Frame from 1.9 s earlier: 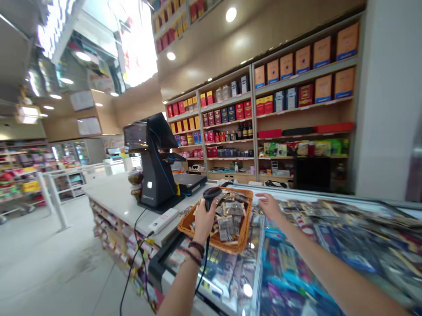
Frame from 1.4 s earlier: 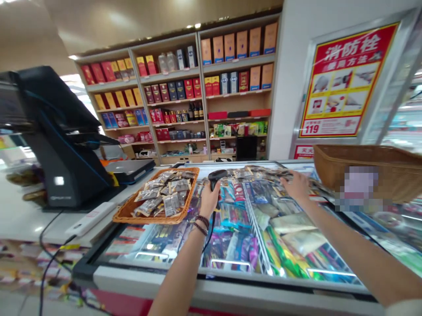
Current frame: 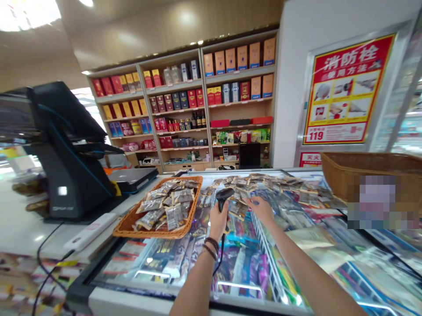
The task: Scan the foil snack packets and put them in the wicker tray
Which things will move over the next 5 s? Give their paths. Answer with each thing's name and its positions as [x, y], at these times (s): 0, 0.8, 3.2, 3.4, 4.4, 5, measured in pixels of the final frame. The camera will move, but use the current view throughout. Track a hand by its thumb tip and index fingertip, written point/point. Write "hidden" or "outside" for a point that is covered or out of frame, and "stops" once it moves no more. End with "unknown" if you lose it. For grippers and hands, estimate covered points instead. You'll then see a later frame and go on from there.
black handheld barcode scanner: [223, 197] [226, 195] [207, 185] [222, 192] [227, 196] [227, 195]
left hand: [228, 200]/[225, 210] [230, 200]/[227, 210] [213, 186]/[211, 197] [228, 194]/[225, 204] [232, 201]/[230, 209] [232, 200]/[229, 210]
right hand: [245, 201]/[248, 201] [247, 194]/[251, 191] [255, 184]/[254, 189] [250, 193]/[253, 200] [250, 198]/[249, 198] [250, 199]/[250, 200]

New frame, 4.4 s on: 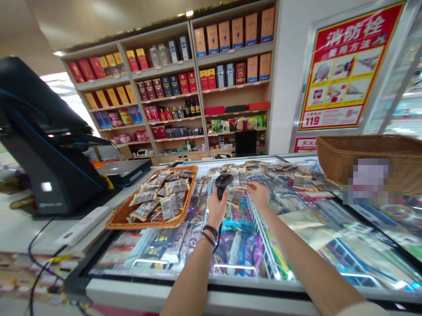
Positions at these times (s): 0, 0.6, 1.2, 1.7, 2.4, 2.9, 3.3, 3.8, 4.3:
black handheld barcode scanner: [222, 183] [222, 183] [223, 183] [222, 182] [145, 180] [164, 177] [209, 177] [222, 186] [227, 187]
foil snack packet: [240, 182] [240, 182] [240, 182] [241, 180] [190, 168] hidden hidden hidden hidden
left hand: [227, 188]/[225, 196] [227, 188]/[225, 197] [227, 188]/[224, 198] [227, 187]/[225, 197] [152, 180]/[150, 191] [170, 178]/[169, 190] [214, 179]/[211, 189] [227, 191]/[225, 199] [232, 193]/[228, 200]
right hand: [245, 184]/[244, 185] [245, 186]/[246, 187] [246, 185]/[246, 187] [246, 185]/[247, 186] [190, 164]/[193, 167] unknown

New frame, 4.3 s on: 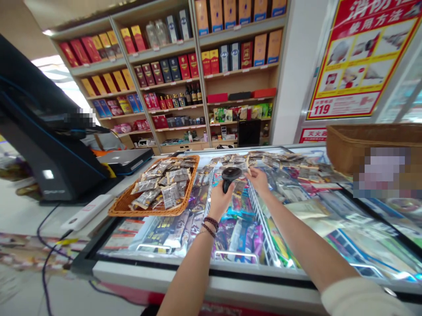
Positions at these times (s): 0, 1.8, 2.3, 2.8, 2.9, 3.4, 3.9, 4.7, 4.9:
black handheld barcode scanner: [229, 176] [144, 173] [197, 164] [228, 177] [232, 178] [231, 176] [232, 177] [158, 164] [138, 170]
foil snack packet: hidden hidden hidden [251, 174] [254, 172] [249, 171] [247, 171] [218, 158] [194, 151]
left hand: [234, 183]/[230, 190] [149, 177]/[151, 185] [201, 169]/[200, 178] [233, 181]/[229, 189] [235, 183]/[232, 191] [235, 183]/[232, 190] [236, 183]/[232, 191] [161, 168]/[162, 176] [142, 174]/[144, 182]

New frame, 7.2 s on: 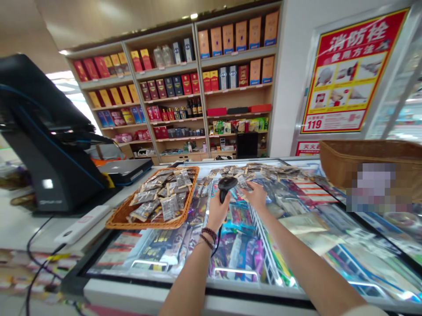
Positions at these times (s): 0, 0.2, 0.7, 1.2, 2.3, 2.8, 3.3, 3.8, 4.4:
black handheld barcode scanner: [226, 186] [228, 186] [229, 186] [229, 187] [218, 183] [219, 181] [219, 179] [219, 177] [229, 186]
foil snack packet: [243, 183] [244, 178] [249, 177] [247, 182] [248, 180] [202, 164] hidden hidden hidden
left hand: [230, 191]/[228, 199] [231, 192]/[230, 200] [232, 193]/[230, 200] [233, 192]/[229, 201] [223, 187]/[220, 196] unknown
right hand: [240, 189]/[243, 183] [242, 186]/[246, 181] [248, 179]/[249, 182] [242, 183]/[246, 179] [243, 183]/[247, 180] [203, 168]/[206, 166] [210, 176]/[207, 173] [260, 186]/[264, 188] [243, 191]/[251, 186]

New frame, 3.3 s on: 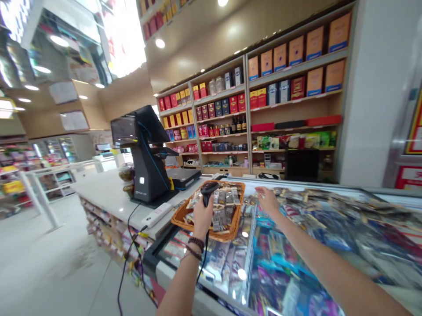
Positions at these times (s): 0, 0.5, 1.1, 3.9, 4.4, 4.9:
black handheld barcode scanner: [272, 200] [272, 198] [283, 211] [232, 186] [282, 206] [283, 212]
right hand: [258, 195]/[254, 190] [329, 220]/[335, 225] [301, 221]/[313, 217] [299, 181]/[298, 180] [419, 223]/outside [372, 213]/[384, 216]

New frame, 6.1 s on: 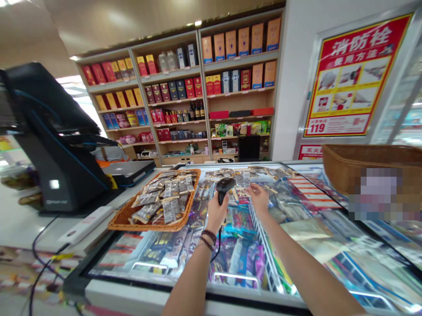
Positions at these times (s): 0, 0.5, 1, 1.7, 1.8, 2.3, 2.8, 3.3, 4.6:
black handheld barcode scanner: [224, 187] [231, 189] [234, 193] [174, 173] [159, 175] [157, 184] [217, 178] [242, 193] [236, 191]
foil snack packet: [243, 183] [246, 183] [245, 183] [215, 168] [203, 165] hidden hidden hidden hidden
foil snack packet: hidden hidden hidden hidden hidden hidden hidden [263, 189] [253, 191]
left hand: [229, 192]/[226, 201] [233, 197]/[231, 202] [239, 198]/[233, 206] [178, 180]/[178, 187] [164, 180]/[163, 187] [161, 189]/[160, 196] [221, 185]/[218, 193] [245, 200]/[242, 205] [239, 198]/[237, 204]
right hand: [246, 185]/[248, 186] [246, 187]/[249, 185] [244, 186]/[246, 183] [215, 172]/[220, 171] [203, 171]/[207, 170] [202, 181]/[199, 180] [266, 186]/[273, 184] [260, 188]/[265, 186] [255, 189]/[254, 189]

